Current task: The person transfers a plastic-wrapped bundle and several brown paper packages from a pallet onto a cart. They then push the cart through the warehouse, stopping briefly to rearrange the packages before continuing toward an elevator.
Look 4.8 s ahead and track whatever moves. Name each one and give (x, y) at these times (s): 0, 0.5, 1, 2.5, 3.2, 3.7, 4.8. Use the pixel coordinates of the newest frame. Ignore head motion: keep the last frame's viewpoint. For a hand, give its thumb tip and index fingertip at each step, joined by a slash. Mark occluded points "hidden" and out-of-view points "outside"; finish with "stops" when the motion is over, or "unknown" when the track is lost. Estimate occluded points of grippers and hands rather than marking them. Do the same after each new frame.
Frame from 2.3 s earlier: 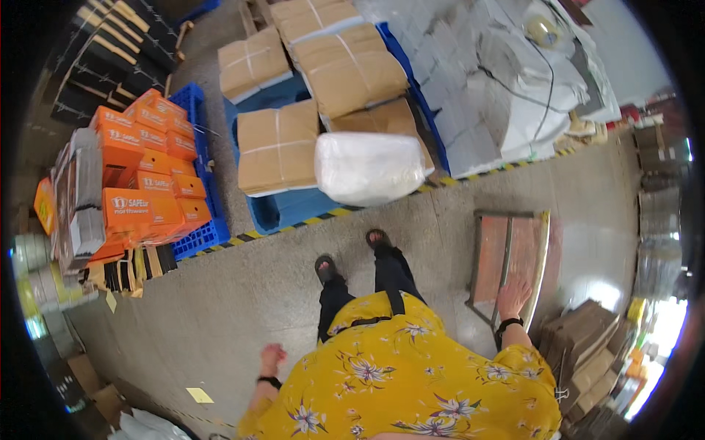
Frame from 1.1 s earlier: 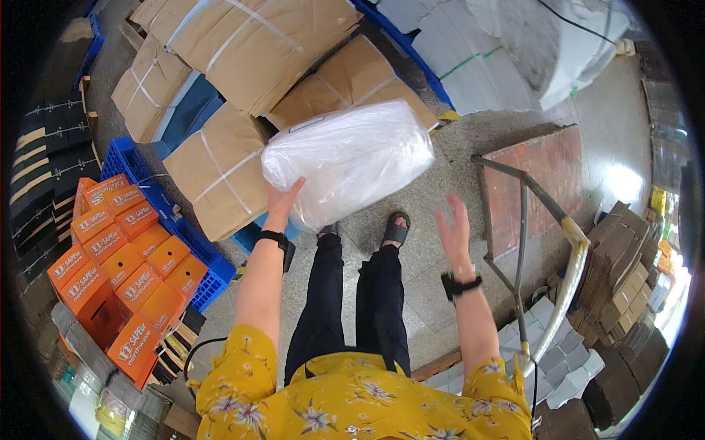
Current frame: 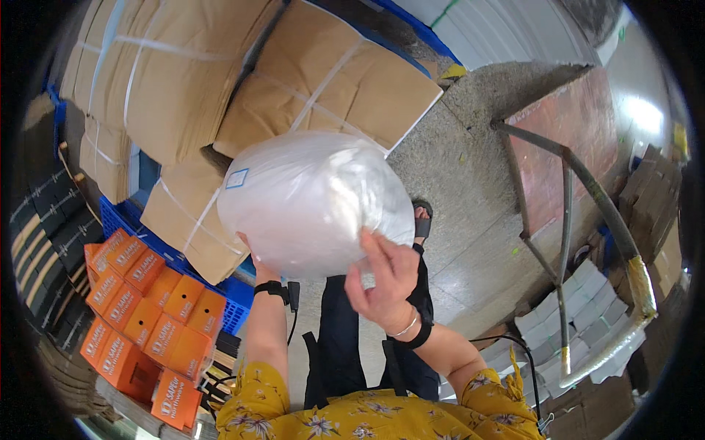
white plastic-wrapped bundle: (314, 203) (338, 209) (327, 189) (274, 283) (134, 167) stops
right hand: (356, 269)/(363, 233) (344, 288)/(338, 259) (411, 154)/(406, 147) (282, 225)/(280, 223) (384, 297)/(389, 294) (383, 307)/(382, 292) (660, 258)/(643, 256)

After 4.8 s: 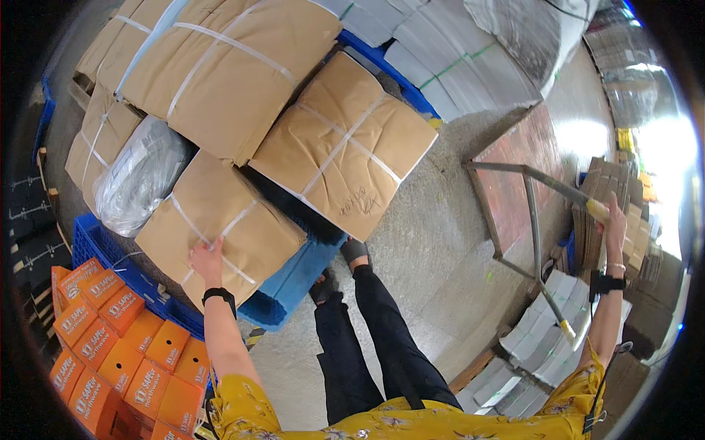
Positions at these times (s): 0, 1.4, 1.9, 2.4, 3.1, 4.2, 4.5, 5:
plain strapped brown paper package: (220, 233) (221, 234) (219, 233) (216, 236) (272, 287) (464, 316) (476, 331) (488, 336)
red platform cart with metal handle: (520, 181) (470, 246) (463, 259) (457, 267) (450, 268) (473, 298) (471, 302) (468, 287)
left hand: (219, 240)/(202, 247) (225, 239)/(204, 242) (217, 243)/(204, 249) (216, 245)/(207, 251) (275, 298)/(261, 301) (465, 325)/(458, 320) (486, 335)/(484, 327) (393, 282)/(385, 276)
right hand: (611, 199)/(599, 209) outside outside outside outside outside outside outside

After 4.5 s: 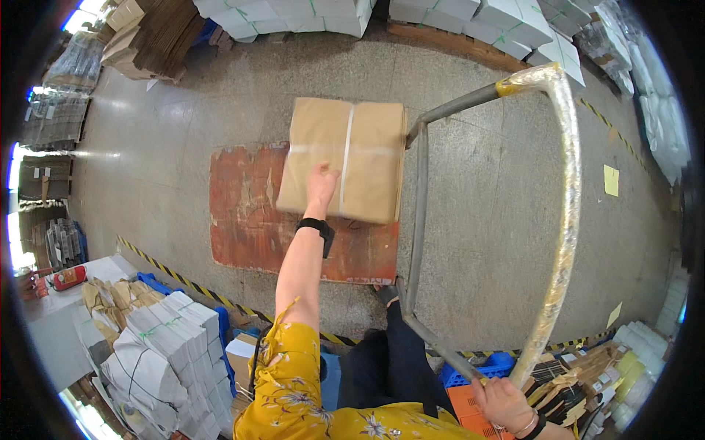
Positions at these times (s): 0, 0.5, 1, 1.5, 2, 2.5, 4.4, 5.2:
plain strapped brown paper package: (344, 159) (345, 121) (345, 121) (345, 121) (345, 121) (345, 121) (342, 135) (327, 134)
red platform cart with metal handle: (305, 214) (278, 230) (269, 263) (403, 271) (321, 210) (279, 186) (298, 202) (303, 236)
left hand: (330, 173)/(324, 174) (319, 330)/(319, 333) (356, 344)/(356, 340) (530, 330)/(508, 300) (522, 334)/(501, 313) (529, 343)/(504, 325) (553, 200)/(558, 199) (530, 190)/(531, 191)
right hand: (479, 395)/(478, 383) (480, 389)/(479, 380) (476, 392)/(477, 383) (560, 350)/(557, 349) (550, 132)/(543, 130) (430, 93)/(433, 97) (348, 90)/(359, 92) (309, 122)/(319, 121)

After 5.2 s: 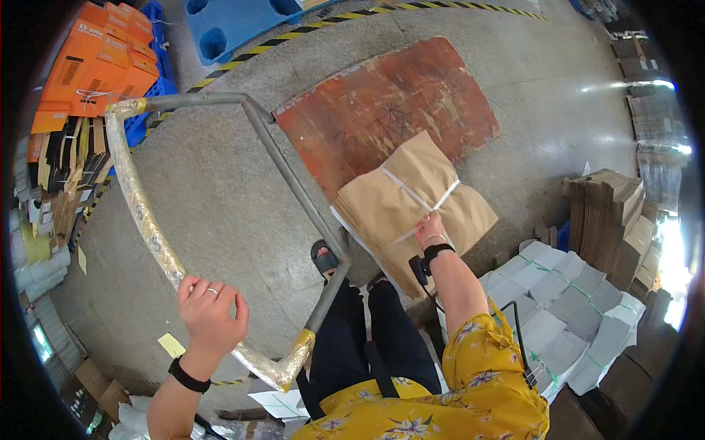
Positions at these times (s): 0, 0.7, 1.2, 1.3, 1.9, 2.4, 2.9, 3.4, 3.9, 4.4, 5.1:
plain strapped brown paper package: (414, 210) (382, 190) (383, 188) (380, 183) (377, 172) (377, 190) (377, 190) (377, 190) (378, 172) (372, 172) (375, 177)
red platform cart with metal handle: (386, 123) (370, 115) (351, 97) (352, 95) (373, 101) (385, 131) (381, 178) (392, 151) (406, 101) (368, 96) (305, 121)
left hand: (236, 298)/(235, 298) (241, 310)/(239, 305) (244, 311)/(241, 309) (243, 310)/(241, 308) (245, 301)/(244, 300) (250, 291)/(247, 296) (254, 286)/(250, 287) (257, 290)/(254, 292) (226, 305)/(230, 303) (237, 310)/(239, 300) (246, 315)/(243, 316)
right hand: (434, 210)/(427, 215) (391, 197)/(384, 204) (397, 186)/(390, 196) (395, 182)/(389, 193) (378, 190)/(373, 193) (334, 277)/(330, 277) (295, 356)/(293, 343) (344, 310)/(335, 307) (369, 195)/(379, 187) (380, 194)/(385, 198) (376, 173)/(390, 183)

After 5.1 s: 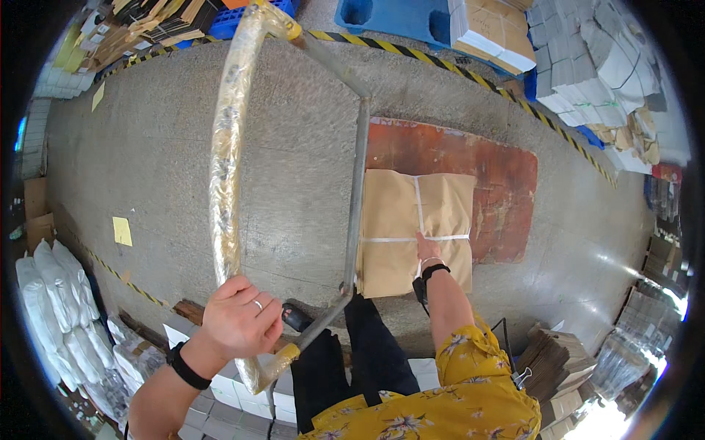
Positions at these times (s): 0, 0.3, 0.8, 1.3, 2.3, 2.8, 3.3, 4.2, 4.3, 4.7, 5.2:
plain strapped brown paper package: (416, 232) (427, 215) (423, 201) stops
red platform cart with metal handle: (449, 192) (463, 192) (462, 170) (436, 205) (432, 68) (470, 43) (518, 101) (453, 209) (447, 198) (441, 198) (454, 191)
left hand: (275, 310)/(275, 312) (278, 307)/(275, 310) (279, 304)/(281, 300) (292, 308)/(286, 309) (125, 183)/(124, 188) (215, 11)/(212, 14) outside (486, 21)/(484, 15) (489, 23)/(484, 18) (493, 15)/(491, 13) (498, 19)/(493, 14)
right hand: (420, 230)/(422, 243) (419, 212)/(428, 220) (416, 208)/(419, 210) (338, 239)/(334, 236) (278, 56)/(313, 60) (324, 58)/(308, 95) (285, 67)/(267, 87) (177, 154)/(156, 175) (155, 175)/(131, 183) (147, 154)/(122, 161) (158, 136)/(143, 134)

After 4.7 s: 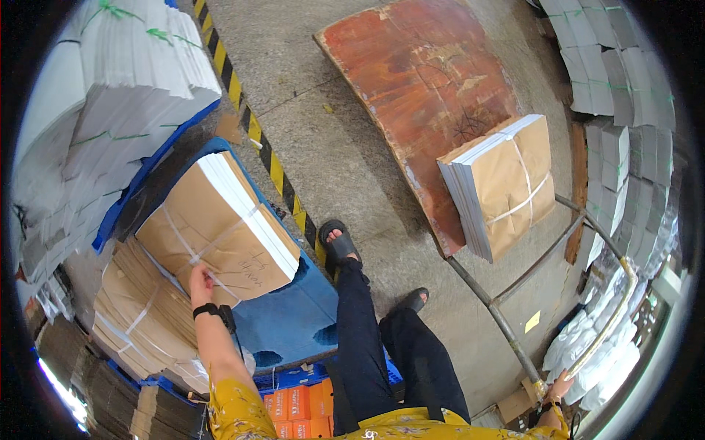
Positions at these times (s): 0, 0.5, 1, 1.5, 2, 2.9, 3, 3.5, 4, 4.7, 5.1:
strapped brown paper package with handwriting: (218, 233) (224, 235) (273, 227) (318, 156) (451, 77) (443, 75) (445, 75) (461, 76) stops
red platform cart with metal handle: (424, 115) (413, 108) (418, 108) (437, 110) (448, 119) (426, 116) (426, 116) (426, 121) (398, 119) (428, 118) (432, 117)
left hand: (203, 264)/(202, 268) (202, 257)/(206, 270) (250, 255)/(251, 265) (258, 158)/(258, 166) (431, 59)/(431, 67) (411, 95)/(384, 113) (415, 93)/(393, 115) (434, 103)/(420, 122) (401, 175)/(397, 178) (289, 336)/(291, 334) (337, 371)/(339, 370)
right hand: (565, 368)/(565, 374) (561, 371)/(558, 376) (555, 377)/(551, 383) (543, 387)/(541, 393) (540, 386)/(534, 391) (533, 395)/(529, 400) (537, 394)/(530, 400) (538, 399)/(530, 405) (541, 386)/(539, 390) (581, 331)/(584, 328) (581, 323)/(584, 319)

